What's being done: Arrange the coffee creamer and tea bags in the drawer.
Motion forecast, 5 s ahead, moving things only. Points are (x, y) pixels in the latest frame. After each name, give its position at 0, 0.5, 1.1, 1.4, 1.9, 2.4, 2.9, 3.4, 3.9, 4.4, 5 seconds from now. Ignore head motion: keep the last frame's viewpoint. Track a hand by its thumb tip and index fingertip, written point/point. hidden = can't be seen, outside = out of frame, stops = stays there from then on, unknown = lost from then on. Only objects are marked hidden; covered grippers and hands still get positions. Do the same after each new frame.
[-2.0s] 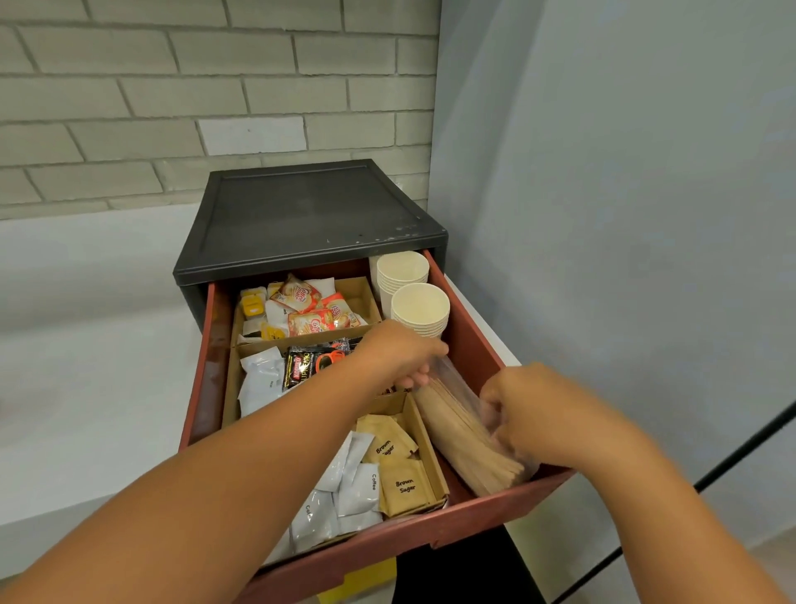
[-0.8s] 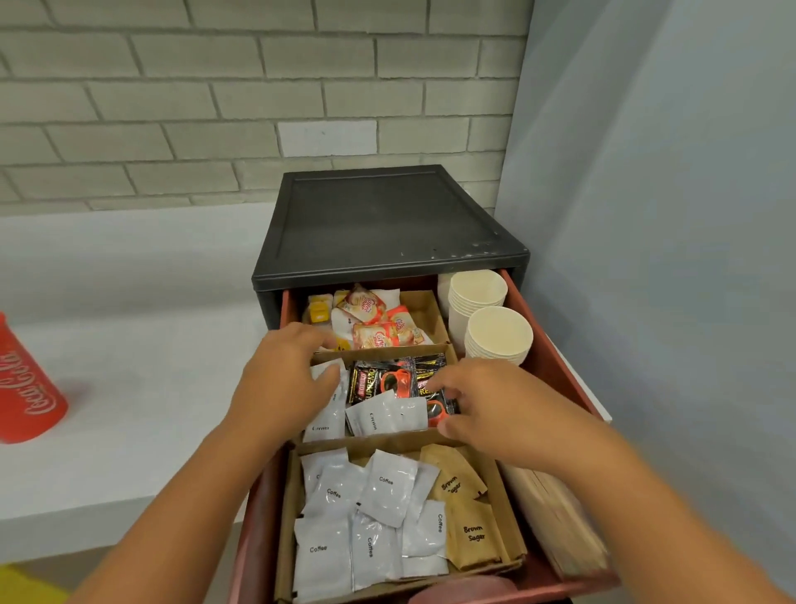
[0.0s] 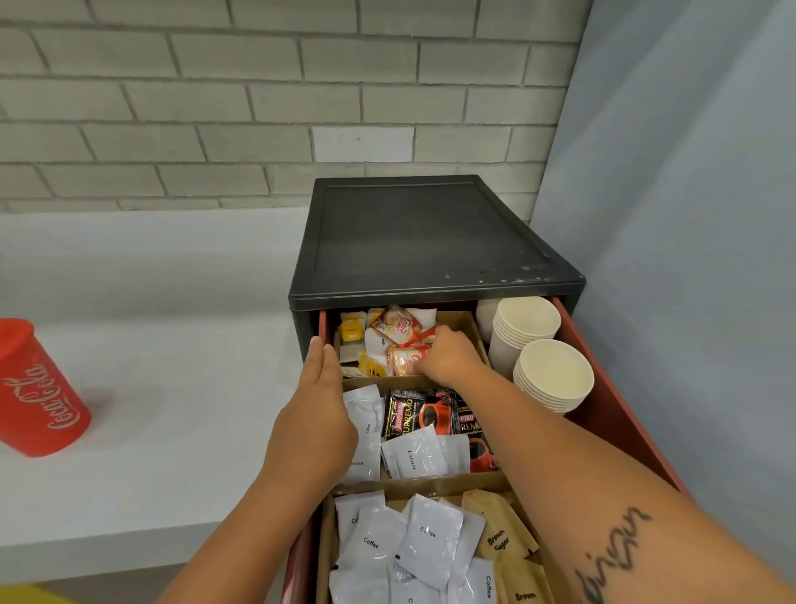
bunch of orange Coffee-mate creamer sachets: (407, 359) (406, 357) (424, 366) (421, 359) (413, 363) (365, 343) (334, 325) (337, 326) (335, 327) (366, 331) (373, 335)
orange Coffee-mate creamer sachet: (396, 325) (396, 325) (396, 325) (396, 325) (396, 325) (396, 325) (393, 355) (387, 345) (421, 302) (369, 336) (375, 337)
left hand: (333, 397)/(321, 322) (345, 389)/(333, 329) (426, 370)/(430, 354) (425, 372)/(415, 351) (419, 375)/(412, 352) (365, 353)/(366, 342) (348, 329)/(339, 318) (350, 331)/(339, 316) (347, 334)/(333, 316) (385, 335)/(372, 310) (376, 330)/(379, 314)
right hand: (407, 366)/(432, 332) (416, 355)/(423, 342) (420, 336)/(419, 326) (448, 345)/(459, 347) (483, 316)/(485, 307) (431, 305)/(423, 309) (403, 362)/(379, 331) (404, 360)/(371, 339) (427, 301)/(420, 296) (378, 332)/(391, 333) (377, 297)/(372, 314)

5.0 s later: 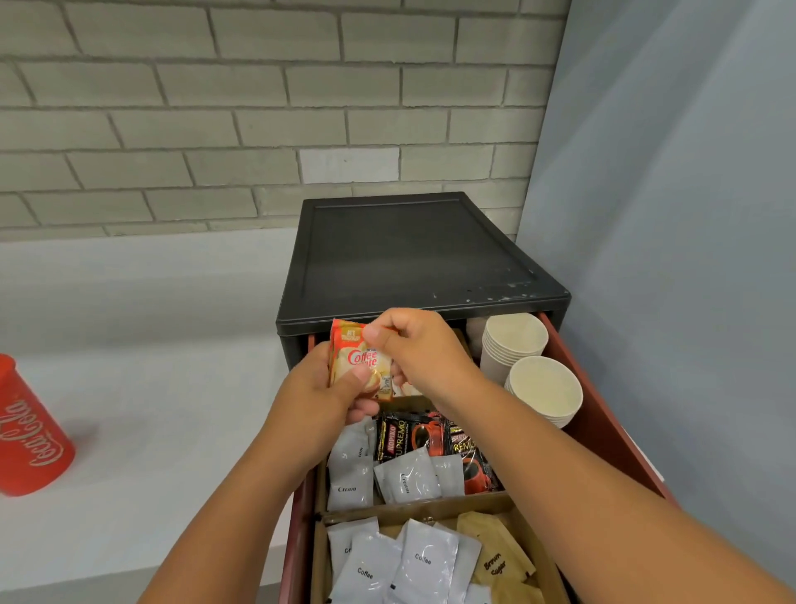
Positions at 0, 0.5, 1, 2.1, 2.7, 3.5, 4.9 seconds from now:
bunch of orange Coffee-mate creamer sachets: (361, 360) (332, 348) (316, 341) (371, 359) (321, 342) (319, 344) (325, 340)
orange Coffee-mate creamer sachet: (363, 361) (332, 348) (315, 341) hidden hidden hidden hidden
orange Coffee-mate creamer sachet: hidden (408, 374) (396, 346) (371, 359) hidden hidden hidden
white sugar packets: (402, 339) (402, 339) (402, 339) (402, 339) (401, 371) (403, 372) (394, 371)
left hand: (364, 355)/(366, 339) (333, 342)/(334, 333) (317, 342)/(314, 329) (389, 361)/(378, 338) (333, 343)/(319, 329) (330, 344)/(318, 331) (337, 338)/(323, 325)
right hand: (363, 322)/(360, 339) (415, 381)/(427, 369) (401, 348)/(394, 335) (371, 330)/(366, 332) (434, 377)/(430, 357) (433, 368)/(421, 362) (425, 381)/(411, 357)

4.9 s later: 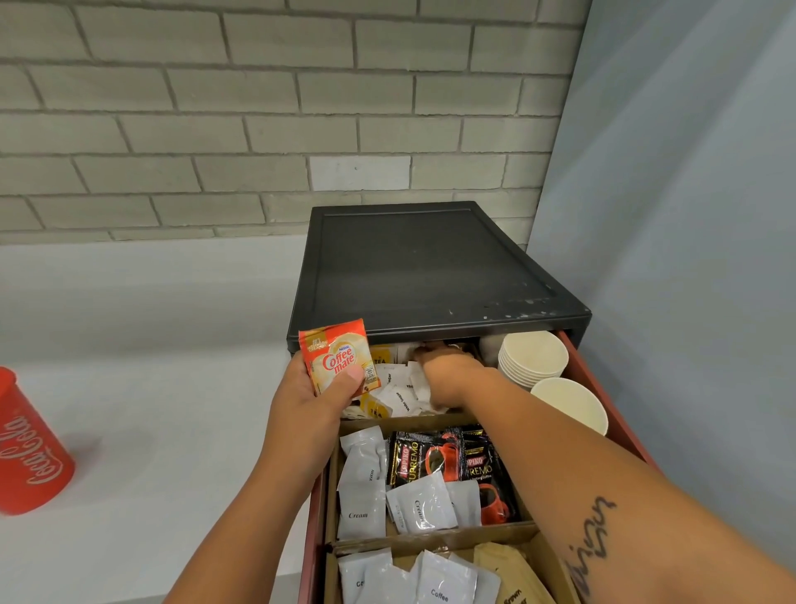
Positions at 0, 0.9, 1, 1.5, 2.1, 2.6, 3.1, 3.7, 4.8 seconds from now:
white sugar packets: (405, 387) (405, 389) (404, 388) (403, 390) (404, 392) (402, 391) (397, 393) (443, 382) (442, 375)
right hand: (438, 398)/(423, 373) (435, 388)/(404, 355) (439, 378)/(412, 356) (429, 378)/(397, 355) (447, 372)/(425, 351) (425, 384)/(417, 374) (410, 404)/(392, 372) (463, 373)/(448, 356) (459, 368)/(447, 351)

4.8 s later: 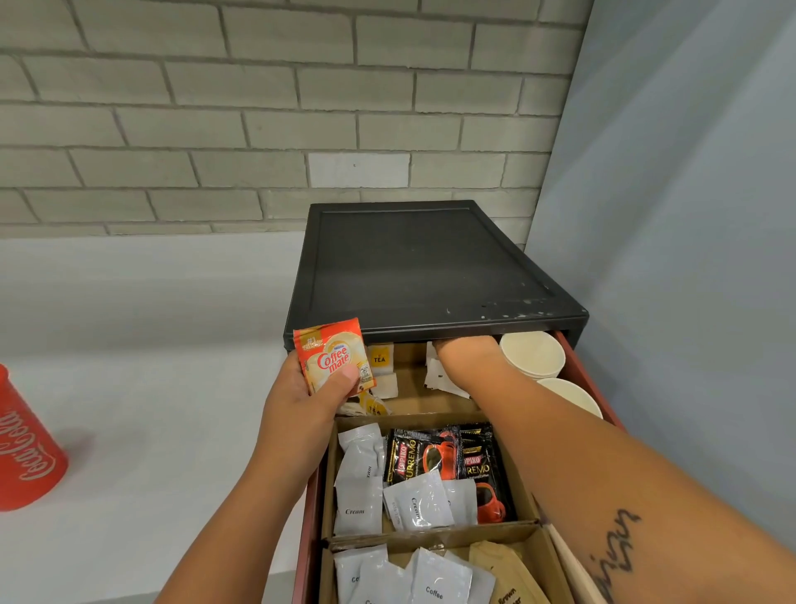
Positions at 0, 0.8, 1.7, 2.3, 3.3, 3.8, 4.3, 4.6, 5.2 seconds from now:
bunch of orange Coffee-mate creamer sachets: (333, 357) (329, 357) (318, 353) (317, 352) (317, 352) (317, 352) (318, 353) (317, 352) (310, 348)
white sugar packets: (439, 374) (443, 365) (452, 358) stops
tea bags with yellow tags: (377, 384) (377, 384) (375, 384) (374, 377) (378, 377) (376, 379) (377, 377) (357, 388) (361, 392)
left hand: (347, 359)/(329, 341) (343, 355)/(331, 340) (333, 354)/(324, 340) (331, 354)/(327, 342) (330, 353)/(323, 339) (332, 352)/(323, 338) (330, 353)/(322, 338) (332, 353)/(322, 338) (324, 348)/(316, 337)
right hand: (456, 367)/(444, 350) (460, 386)/(448, 361) (399, 395)/(390, 378) (392, 372)/(386, 367) (397, 377)/(395, 371) (382, 381)/(380, 362) (385, 380)/(389, 371) (363, 395)/(356, 381) (371, 373)/(367, 378)

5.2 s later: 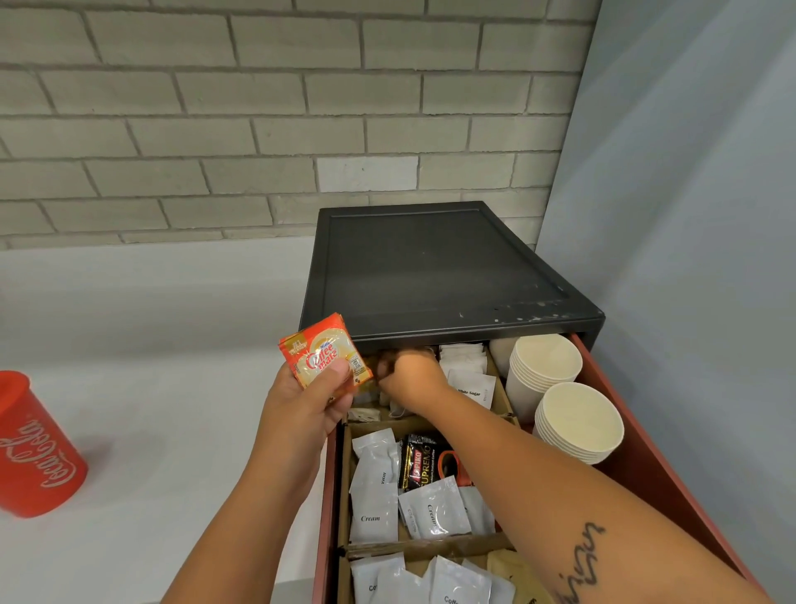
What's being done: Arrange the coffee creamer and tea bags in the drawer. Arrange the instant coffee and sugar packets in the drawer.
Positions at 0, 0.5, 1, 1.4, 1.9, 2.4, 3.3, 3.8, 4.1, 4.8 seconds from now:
bunch of orange Coffee-mate creamer sachets: (323, 355) (339, 288) (341, 294) (348, 296) (454, 360) (391, 373) (399, 412) (420, 473) (403, 510) (403, 510)
tea bags with yellow tags: (376, 399) (365, 387) (365, 389) (383, 387) (399, 407) (429, 442) stops
bunch of black Kopiko coffee sachets: (430, 461) (430, 461) (430, 461) (430, 461) (430, 461) (430, 461) (474, 398) (527, 396) (566, 373) (547, 373)
black Kopiko coffee sachets: (507, 502) (507, 502) (507, 502) (507, 502) (507, 502) (507, 502) (507, 502) (507, 502) (514, 495) (512, 460)
left hand: (338, 355)/(329, 343) (350, 286)/(338, 279) (349, 290)/(336, 286) (360, 296)/(348, 287) (467, 372)/(438, 332) (408, 375)/(382, 340) (387, 396)/(381, 369) (411, 489)/(400, 404) (486, 438)/(464, 415) (495, 424)/(490, 414)
right hand: (384, 378)/(380, 383) (358, 409)/(364, 400) (374, 375)/(375, 379) (402, 385)/(401, 367) (440, 357)/(433, 332) (437, 401)/(430, 400) (488, 396)/(476, 388) (537, 375)/(530, 353) (575, 358)/(570, 331) (563, 361)/(564, 327)

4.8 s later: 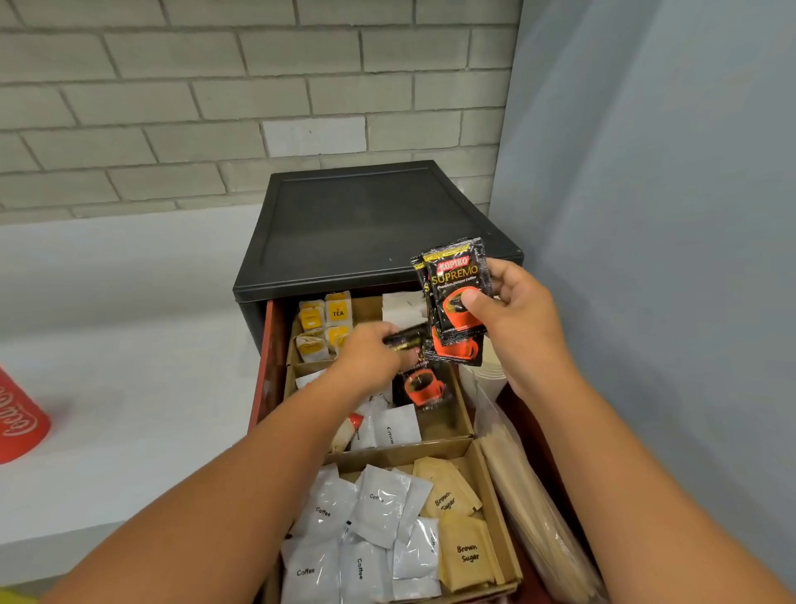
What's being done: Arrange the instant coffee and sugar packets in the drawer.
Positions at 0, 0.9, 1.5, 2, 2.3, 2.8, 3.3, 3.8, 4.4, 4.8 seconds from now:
bunch of black Kopiko coffee sachets: (454, 299) (400, 342) (374, 334) (347, 349) (324, 355) (316, 358) (318, 356) (278, 318) stops
black Kopiko coffee sachets: (417, 371) (368, 335) hidden hidden hidden hidden hidden hidden hidden hidden
brown sugar packets: (456, 523) (456, 523) (456, 523) (456, 523) (471, 548) (473, 556) (483, 497) (406, 370) (389, 343) (390, 338)
left hand: (419, 352)/(415, 344) (415, 325)/(431, 344) (397, 316)/(406, 322) (367, 353)/(360, 333) (347, 357)/(334, 326) (338, 358)/(327, 332) (339, 358)/(326, 330) (300, 320)/(295, 298) (291, 321)/(287, 302) (292, 322)/(288, 302)
right hand: (464, 285)/(468, 257) (400, 315)/(392, 295) (379, 360)/(366, 294) (399, 464)/(396, 432) (463, 572)/(397, 461) (472, 567)/(451, 524) (477, 498)/(450, 478) (415, 361)/(387, 353) (398, 343)/(391, 323) (406, 345)/(399, 323)

